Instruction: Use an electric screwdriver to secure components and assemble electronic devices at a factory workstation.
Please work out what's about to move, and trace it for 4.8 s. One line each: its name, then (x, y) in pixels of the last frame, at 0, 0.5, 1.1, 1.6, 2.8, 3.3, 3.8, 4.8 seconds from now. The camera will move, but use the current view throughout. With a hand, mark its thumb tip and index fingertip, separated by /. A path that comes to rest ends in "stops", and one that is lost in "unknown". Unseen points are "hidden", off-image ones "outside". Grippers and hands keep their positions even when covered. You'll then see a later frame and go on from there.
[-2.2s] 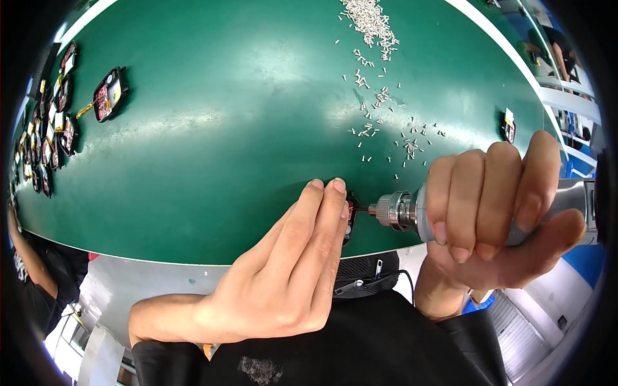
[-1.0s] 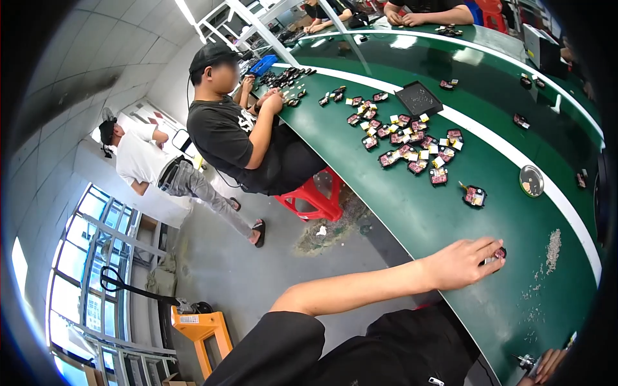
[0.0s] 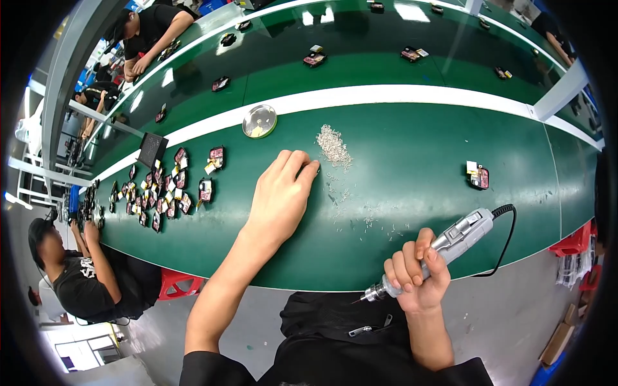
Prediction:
grey electric screwdriver: (439, 251) (435, 258) (458, 248) (454, 254) (460, 239) (458, 240) (460, 247) (462, 237)
left hand: (309, 179)/(315, 165) (329, 188)/(320, 182) (353, 253)/(348, 251) (364, 269)/(360, 270) (367, 272)/(366, 275) (363, 271)/(364, 275) (365, 275)/(361, 275) (177, 182)/(184, 175)
right hand: (432, 249)/(425, 255) (435, 247)/(428, 250) (479, 224)/(468, 234) (475, 232)/(468, 236) (479, 213)/(474, 220) (477, 215)/(469, 221) (485, 224)/(473, 232) (485, 213)/(477, 219)

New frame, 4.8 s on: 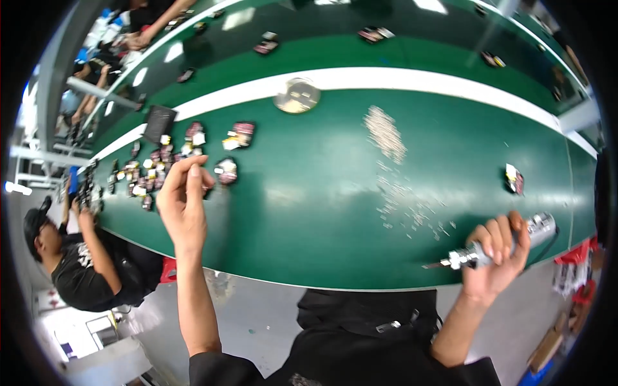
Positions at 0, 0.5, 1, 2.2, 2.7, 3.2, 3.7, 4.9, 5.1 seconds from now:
grey electric screwdriver: (502, 243) (510, 250) hidden (512, 246) (521, 245) (519, 240) (519, 243) stops
black device with red circuit board: (141, 102) (135, 116) (154, 85) hidden hidden hidden hidden (492, 178) (492, 178)
black device with red circuit board: (266, 44) (266, 44) (266, 44) (276, 38) (353, 52) (443, 90) (511, 140) (506, 138) (506, 138)
black device with red circuit board: (373, 34) (373, 34) (373, 34) (373, 34) (346, 31) (539, 145) (524, 144) stops
black device with red circuit board: (492, 60) (492, 60) (492, 60) (492, 60) (492, 60) (492, 60) (492, 60) (421, 45) (410, 46)
left hand: (193, 168)/(201, 159) (141, 122)/(128, 116) (151, 95)/(154, 79) (272, 48)/(279, 32) (327, 42)/(336, 29) (526, 148)/(537, 146) (491, 153)/(515, 140) (430, 53)/(410, 38) (413, 48)/(404, 36)
right hand: (523, 222)/(517, 227) (531, 234)/(524, 242) unknown

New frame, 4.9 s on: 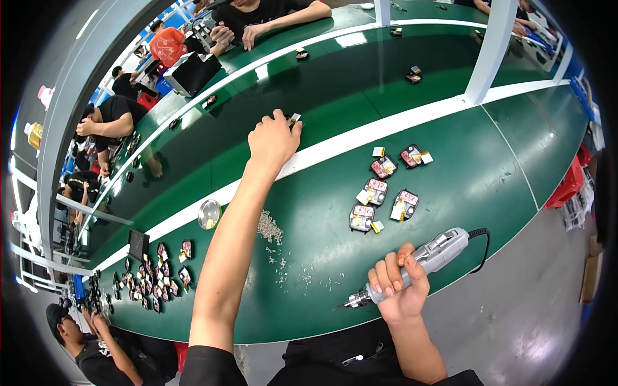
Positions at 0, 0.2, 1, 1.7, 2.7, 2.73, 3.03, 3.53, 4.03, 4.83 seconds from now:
grey electric screwdriver: (415, 265) (413, 267) (435, 300) (426, 313) (467, 286) (465, 284) (455, 270) (435, 274) (441, 285) (436, 276)
black device with red circuit board: (292, 121) (289, 122) (370, 291) (387, 286) (393, 293) (393, 293) (393, 292) (393, 294) (380, 300) (186, 277)
left hand: (296, 127)/(278, 122) (287, 127)/(278, 119) (347, 302)/(373, 279) (369, 295)/(380, 279) (368, 304)/(380, 288) (368, 304)/(380, 287) (366, 303)/(380, 287) (371, 306)/(382, 288) (365, 314)/(376, 295) (263, 251)/(263, 245)
right hand: (412, 256)/(405, 264) (410, 255)/(403, 263) (441, 285)/(433, 293) (403, 311)/(402, 315) (499, 284)/(472, 282) (502, 280)/(472, 278) (493, 254)/(460, 260) (452, 272)/(440, 270) (433, 301)/(440, 287) (453, 257)/(444, 265)

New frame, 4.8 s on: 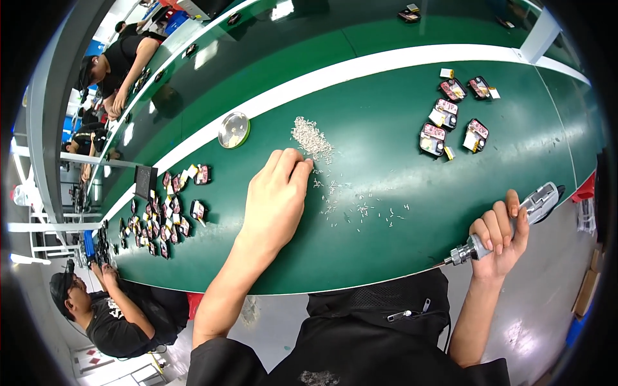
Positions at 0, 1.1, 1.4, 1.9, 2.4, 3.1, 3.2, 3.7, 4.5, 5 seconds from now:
grey electric screwdriver: (507, 224) (506, 261) (505, 260) (524, 247) (516, 224) (515, 229) (516, 229) (505, 257) (486, 264) (492, 270)
black device with red circuit board: (409, 14) (409, 14) (409, 14) (409, 14) (409, 14) (410, 29) (451, 87) (461, 227) (466, 220) (467, 235)
left hand: (306, 173)/(308, 165) (403, 268)/(408, 276) (411, 271)/(412, 276) (425, 258)/(427, 247) (368, 41)/(348, 25) (380, 52)/(388, 28) (395, 105)/(418, 74) (427, 242)/(453, 220) (443, 232)/(452, 215) (445, 254)/(456, 232)
right hand: (526, 206)/(516, 213) (560, 244)/(543, 248) (558, 242)/(543, 245) (564, 224)/(550, 229) (519, 210)/(512, 216) (508, 216)/(506, 221) (514, 218)/(507, 223) (502, 252)/(497, 258) (467, 260)/(464, 264) (462, 272)/(461, 270)

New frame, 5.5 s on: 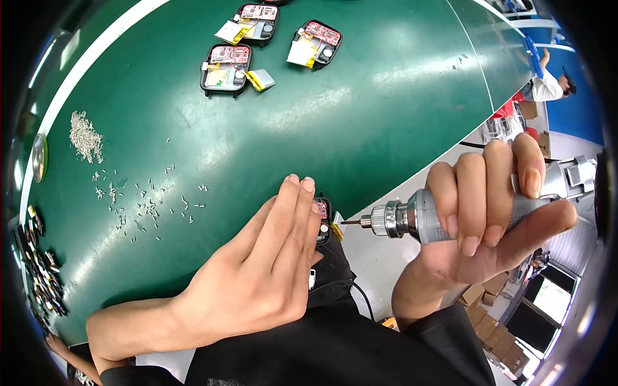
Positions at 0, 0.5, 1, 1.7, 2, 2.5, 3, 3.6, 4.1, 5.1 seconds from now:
grey electric screwdriver: (483, 205) (454, 183) (524, 221) (485, 207) (391, 172) (401, 179) (420, 212) (401, 278) (446, 220) (416, 164)
black device with red circuit board: (321, 220) (322, 218) (328, 218) (90, 240) (58, 260) stops
left hand: (288, 243)/(298, 211) (289, 236)/(294, 214) (293, 247)/(306, 213) (97, 272)/(69, 253) (98, 244)/(72, 225) (98, 196)/(91, 195) (188, 256)/(181, 250) (219, 303)/(240, 302) (253, 269)/(249, 275) outside
right hand: (576, 218)/(531, 191) (551, 179)/(492, 159) (453, 285)/(453, 221) (512, 213)/(469, 211) (434, 137)/(404, 159) (443, 149)/(418, 169) (483, 162)/(462, 195) (531, 248)/(491, 275) (500, 194)/(467, 214) (401, 158)/(382, 179)

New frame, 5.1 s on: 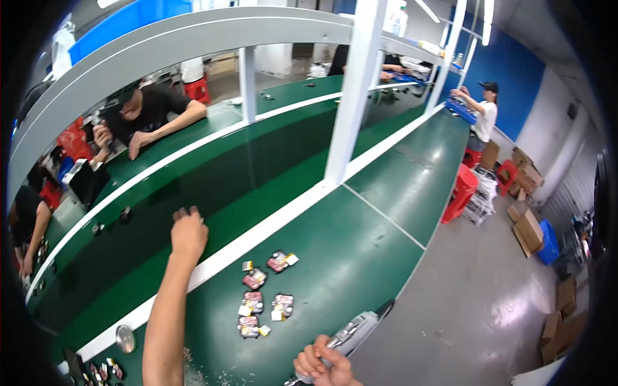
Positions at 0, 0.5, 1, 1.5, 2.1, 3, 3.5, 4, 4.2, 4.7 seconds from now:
grey electric screwdriver: (343, 343) (352, 360) (338, 380) (345, 377) (338, 359) (329, 359) (338, 357) (343, 355) (338, 361) (320, 378)
black device with red circuit board: (253, 309) (278, 368) (292, 372) (292, 382) (291, 383) outside (125, 376) stops
left hand: (203, 222)/(196, 211) (265, 376)/(275, 358) (291, 383)/(292, 368) outside/(292, 380) outside/(293, 379) outside/(291, 380) (182, 379)/(170, 367) (165, 351)/(163, 346) (163, 351)/(159, 350) outside
right hand: (332, 344)/(328, 355) (344, 361)/(340, 371) (324, 385)/outside (337, 382)/outside (358, 352)/(331, 354) (314, 374)/(319, 367) (348, 346)/(343, 352) (351, 342)/(348, 348) unknown

